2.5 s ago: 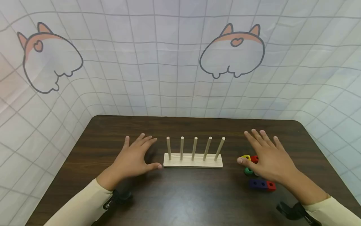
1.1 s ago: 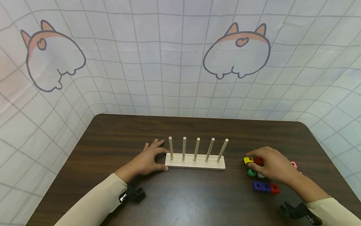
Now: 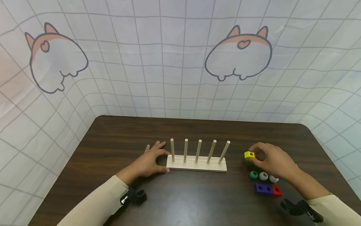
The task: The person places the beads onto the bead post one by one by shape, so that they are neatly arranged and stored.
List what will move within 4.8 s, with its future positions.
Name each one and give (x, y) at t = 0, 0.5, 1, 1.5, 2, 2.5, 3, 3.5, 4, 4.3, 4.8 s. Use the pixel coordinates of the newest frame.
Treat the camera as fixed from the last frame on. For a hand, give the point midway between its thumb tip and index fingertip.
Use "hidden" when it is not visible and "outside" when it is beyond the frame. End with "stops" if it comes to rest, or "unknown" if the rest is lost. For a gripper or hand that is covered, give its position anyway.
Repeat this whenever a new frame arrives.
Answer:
yellow hexagonal bead: (249, 156) (248, 147) (245, 139) (241, 132) (233, 129) (223, 129) (214, 129) (207, 130) (201, 131) (196, 133) (189, 134)
right hand: (247, 155) (246, 147) (243, 139) (239, 132) (232, 129) (222, 129) (214, 130) (207, 130) (200, 131) (195, 132) (189, 133)

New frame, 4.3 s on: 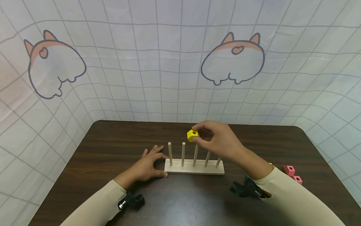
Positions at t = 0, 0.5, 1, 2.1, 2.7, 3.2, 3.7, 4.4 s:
yellow hexagonal bead: (193, 136) (186, 137) (179, 138) (170, 139) (169, 141) (169, 144) stops
right hand: (193, 135) (186, 136) (179, 138) (170, 139) (168, 140) stops

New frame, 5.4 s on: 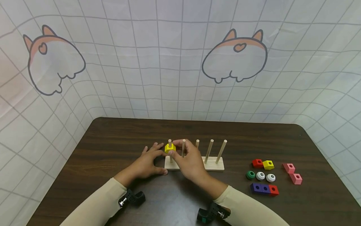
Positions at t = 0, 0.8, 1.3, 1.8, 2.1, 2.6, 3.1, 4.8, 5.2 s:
yellow hexagonal bead: (170, 148) (171, 157) (171, 159) stops
red hexagonal bead: (258, 163) (258, 163) (258, 163) (258, 163) (258, 163) (258, 163) (258, 163) (256, 154) (252, 146)
right hand: (171, 146) (172, 154) (172, 155) (177, 154) (184, 157) (208, 160) (238, 157) (252, 153) (249, 145)

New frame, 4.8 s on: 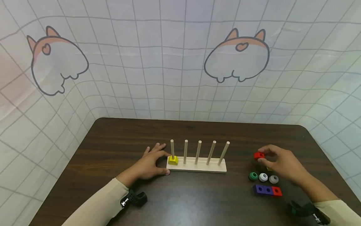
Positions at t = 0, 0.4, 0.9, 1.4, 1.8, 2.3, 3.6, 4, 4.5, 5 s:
red hexagonal bead: (259, 156) (255, 147) (246, 139) (236, 133) (228, 133) (216, 131) (189, 134) (181, 136) (175, 137) (171, 137)
right hand: (255, 155) (251, 146) (243, 138) (233, 133) (226, 132) (215, 131) (187, 134) (179, 136) (174, 136) (171, 136)

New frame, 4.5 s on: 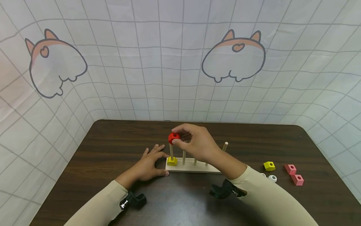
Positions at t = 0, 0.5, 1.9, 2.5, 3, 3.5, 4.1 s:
red hexagonal bead: (174, 138) (170, 138) (171, 144) (171, 150) (172, 152) (172, 156) (172, 156)
right hand: (173, 137) (170, 137) (172, 140) (172, 144) (172, 149) (173, 152) (178, 152)

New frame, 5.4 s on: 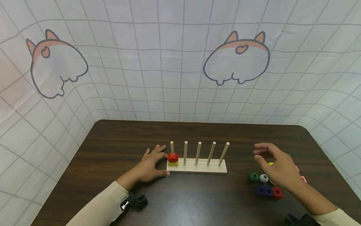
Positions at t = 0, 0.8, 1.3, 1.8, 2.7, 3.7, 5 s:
yellow hexagonal bead: (271, 164) (271, 164) (270, 168) (266, 162) (251, 151) (238, 140) (212, 136)
right hand: (251, 151) (263, 161) (263, 166) (260, 158) (246, 148) (235, 137) (210, 135)

